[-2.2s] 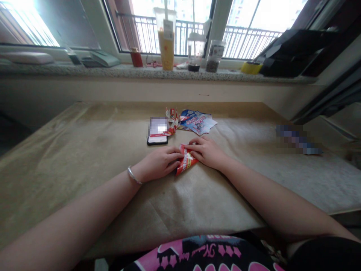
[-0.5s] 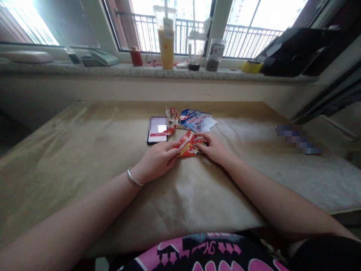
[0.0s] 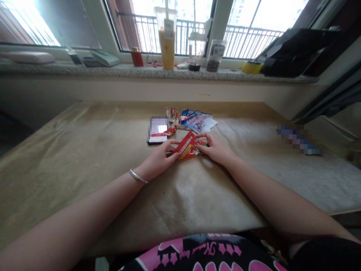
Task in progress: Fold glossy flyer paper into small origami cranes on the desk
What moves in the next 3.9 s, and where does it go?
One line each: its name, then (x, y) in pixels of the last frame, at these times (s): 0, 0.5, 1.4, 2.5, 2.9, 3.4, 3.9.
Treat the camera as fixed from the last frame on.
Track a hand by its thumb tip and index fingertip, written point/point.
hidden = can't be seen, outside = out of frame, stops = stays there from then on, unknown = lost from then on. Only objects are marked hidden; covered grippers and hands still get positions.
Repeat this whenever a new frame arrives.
red and blue glossy flyer square: (188, 147) (187, 152) (190, 164) (193, 170) (192, 170) (191, 168) (190, 167)
left hand: (179, 154)/(182, 144) (174, 158)/(179, 159) (184, 172)/(193, 167) (177, 166)/(186, 165) (173, 165)/(183, 164) (177, 165)/(186, 162) (174, 164)/(182, 163)
right hand: (195, 146)/(195, 139) (199, 160)/(191, 161) (203, 158)/(205, 164) (193, 152)/(192, 155) (192, 152)/(191, 152) (192, 158)/(189, 161) (194, 161)/(184, 160)

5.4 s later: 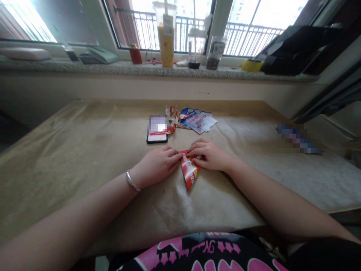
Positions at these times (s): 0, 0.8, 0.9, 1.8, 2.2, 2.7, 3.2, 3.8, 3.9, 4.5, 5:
left hand: (181, 164)/(185, 157) (183, 165)/(186, 158) (182, 165)/(186, 157) (179, 170)/(190, 158) (180, 172)/(192, 160) (180, 173)/(194, 164) stops
right hand: (193, 161)/(186, 160) (196, 160)/(190, 161) (196, 160)/(191, 162) (203, 162)/(200, 163) (204, 163)/(200, 163) (204, 163)/(201, 162) (207, 158)/(204, 158) (208, 154)/(206, 154) (209, 153)/(205, 153) (210, 150)/(206, 147) (210, 148)/(209, 146)

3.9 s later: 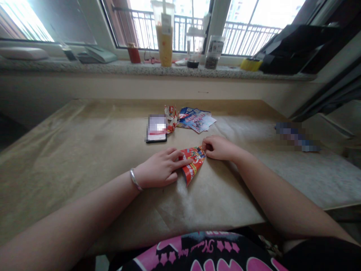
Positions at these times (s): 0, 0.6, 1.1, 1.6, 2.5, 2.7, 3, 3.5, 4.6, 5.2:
red and blue glossy flyer square: (192, 161) (192, 161) (192, 161) (192, 160) (191, 161) (192, 161) (191, 161) (187, 147) stops
left hand: (179, 173)/(194, 161) (179, 173)/(194, 161) (179, 173)/(194, 161) (179, 174)/(194, 161) (177, 172)/(192, 161) (177, 170)/(191, 160) (177, 168)/(188, 160) (176, 154)/(183, 150) (183, 162)/(193, 153) (176, 163)/(187, 155)
right hand: (207, 152)/(204, 152) (209, 149)/(205, 146) (209, 146)/(208, 145) (211, 145)/(211, 145) (201, 159)/(200, 159) (201, 161)/(199, 159) (202, 164)/(197, 163) (194, 154)/(192, 151) (194, 150)/(191, 148) (195, 150)/(191, 148)

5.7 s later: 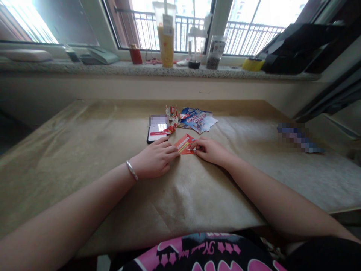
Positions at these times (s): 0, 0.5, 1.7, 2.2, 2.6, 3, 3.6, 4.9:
left hand: (170, 164)/(181, 157) (166, 162)/(178, 158) (155, 159)/(166, 161) (150, 159)/(163, 161) (149, 158)/(162, 161) (157, 157)/(162, 157) (174, 160)/(184, 153) (151, 153)/(159, 156)
right hand: (195, 151)/(191, 150) (195, 152)/(191, 151) (195, 153)/(189, 155) (195, 153)/(189, 155) (195, 154)/(189, 155) (195, 153)/(188, 154) (190, 153)/(183, 153) (210, 153)/(207, 158)

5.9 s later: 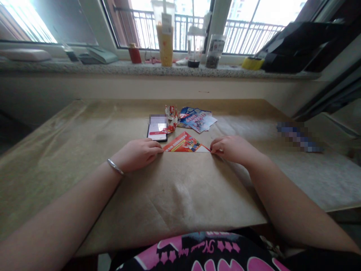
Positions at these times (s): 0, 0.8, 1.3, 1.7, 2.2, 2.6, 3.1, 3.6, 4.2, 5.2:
red and blue glossy flyer square: (186, 145) (183, 145) (182, 145) (182, 145) (183, 145) (183, 144) (184, 145) (188, 157) (187, 158) (187, 160)
left hand: (156, 154)/(163, 153) (151, 153)/(158, 155) (148, 153)/(154, 156) (159, 152)/(163, 148) (164, 151)/(167, 146) (161, 151)/(166, 143) (163, 153)/(171, 155) (170, 163)/(179, 160) (168, 158)/(173, 154) (169, 168)/(176, 158)
right hand: (217, 152)/(213, 157) (205, 152)/(199, 150) (206, 152)/(202, 152) (202, 152)/(198, 145) (202, 151)/(198, 145) (203, 151)/(195, 141) (200, 151)/(197, 154) (200, 155)/(194, 148) (206, 156)/(206, 155) (205, 153)/(201, 154)

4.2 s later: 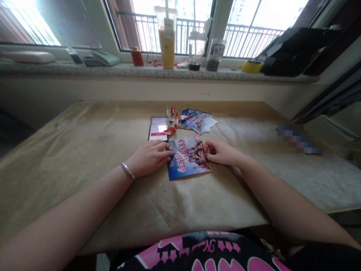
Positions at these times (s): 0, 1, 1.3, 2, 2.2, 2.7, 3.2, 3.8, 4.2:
red and blue glossy flyer square: (188, 158) (188, 161) (189, 159) (186, 154) (186, 154) (186, 147) stops
left hand: (170, 158)/(175, 154) (171, 167)/(177, 158) (170, 166)/(176, 157) (167, 156)/(172, 153) (167, 159)/(173, 154) (168, 153)/(166, 155) (170, 149)/(175, 148) (176, 158)/(183, 155) (168, 155)/(177, 156)
right hand: (206, 156)/(206, 155) (205, 154)/(202, 154) (209, 153)/(203, 155) (208, 154)/(200, 154) (208, 154)/(202, 156) (206, 151)/(210, 153) (199, 149)/(197, 145) (193, 155)/(188, 156) (203, 154)/(196, 157)

